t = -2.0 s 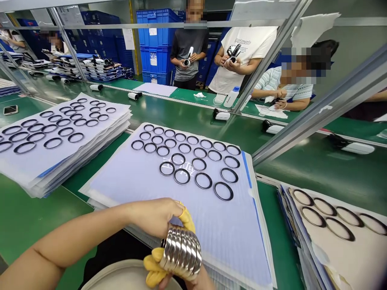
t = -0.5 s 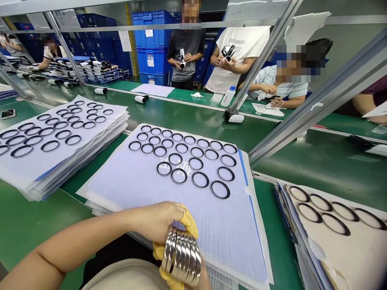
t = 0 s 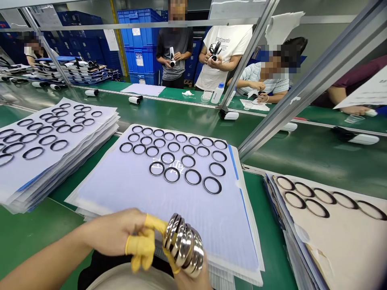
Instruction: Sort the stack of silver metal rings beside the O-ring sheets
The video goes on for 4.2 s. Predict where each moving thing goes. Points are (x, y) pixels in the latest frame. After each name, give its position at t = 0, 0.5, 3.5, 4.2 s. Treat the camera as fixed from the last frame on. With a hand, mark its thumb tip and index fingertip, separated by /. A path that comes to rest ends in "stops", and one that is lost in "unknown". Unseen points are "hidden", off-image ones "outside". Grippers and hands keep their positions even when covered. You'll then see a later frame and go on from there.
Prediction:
stack of silver metal rings: (183, 244) (186, 257) (191, 258) (181, 259)
right hand: (166, 250)/(161, 248) outside/(164, 226) (161, 286)/(160, 225) (163, 267)/(173, 215)

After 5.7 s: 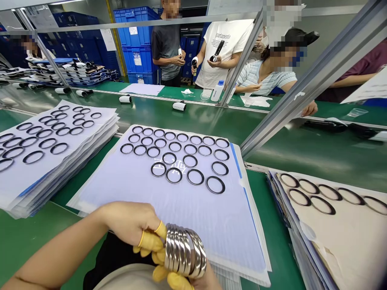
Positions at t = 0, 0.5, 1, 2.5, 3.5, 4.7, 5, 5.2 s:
stack of silver metal rings: (184, 251) (190, 250) (199, 261) (192, 255) (192, 254) (200, 253) (206, 254) (208, 257)
left hand: (160, 250)/(151, 257) (167, 279)/(158, 285) (181, 269)/(183, 289) (188, 246)/(181, 261) (169, 279)/(171, 287) outside/(167, 281) (177, 289)/(169, 284) outside

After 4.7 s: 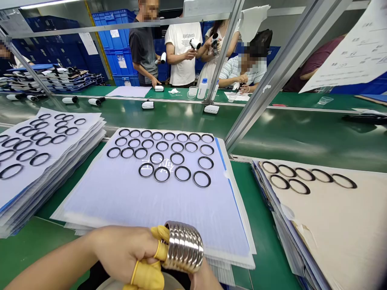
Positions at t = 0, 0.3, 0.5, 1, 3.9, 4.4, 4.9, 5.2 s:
stack of silver metal rings: (183, 246) (188, 246) (189, 249) (189, 255) (202, 237) (199, 238) (216, 219) (230, 208)
left hand: (158, 286)/(150, 278) (160, 284)/(152, 281) (162, 285)/outside (174, 269)/(187, 288) (183, 237)/(181, 247) (189, 243)/(174, 235) (153, 234)/(165, 210) (126, 216)/(134, 198)
right hand: outside/(158, 240) outside/(160, 239) outside/(159, 237) outside/(172, 227) unknown

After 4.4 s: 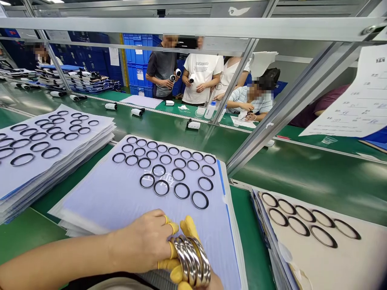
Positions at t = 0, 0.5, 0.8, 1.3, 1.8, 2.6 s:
stack of silver metal rings: (192, 260) (211, 244) (225, 235) (187, 219) (162, 199) (121, 177)
left hand: (182, 264)/(166, 252) (148, 247)/(163, 225) (122, 224)/(133, 206) (99, 208)/(106, 192) (84, 199)/(91, 186) (73, 199)/(81, 186)

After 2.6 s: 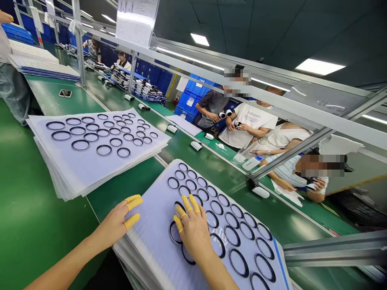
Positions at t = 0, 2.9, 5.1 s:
lavender sheet with rings: (206, 238) (145, 157) (156, 141)
left hand: (136, 214)/(142, 201) (73, 153)/(78, 143) unknown

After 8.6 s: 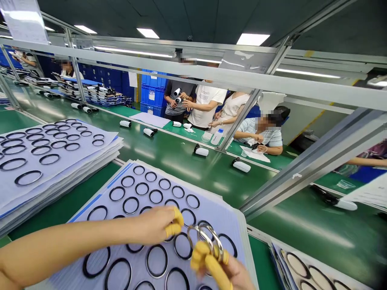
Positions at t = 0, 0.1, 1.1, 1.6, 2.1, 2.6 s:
small bunch of silver rings: (207, 240) (208, 204) (205, 245) (194, 236) (185, 229) (164, 182)
single silver ring: hidden hidden (183, 231) (182, 249) hidden hidden
left hand: (180, 224)/(180, 226) (175, 197)/(178, 199) (175, 220)/(175, 230) (170, 238)/(171, 244) (163, 211)/(161, 216) (157, 176)/(158, 172)
right hand: (203, 237)/(196, 232) (205, 214)/(199, 207) (219, 247)/(206, 253) unknown

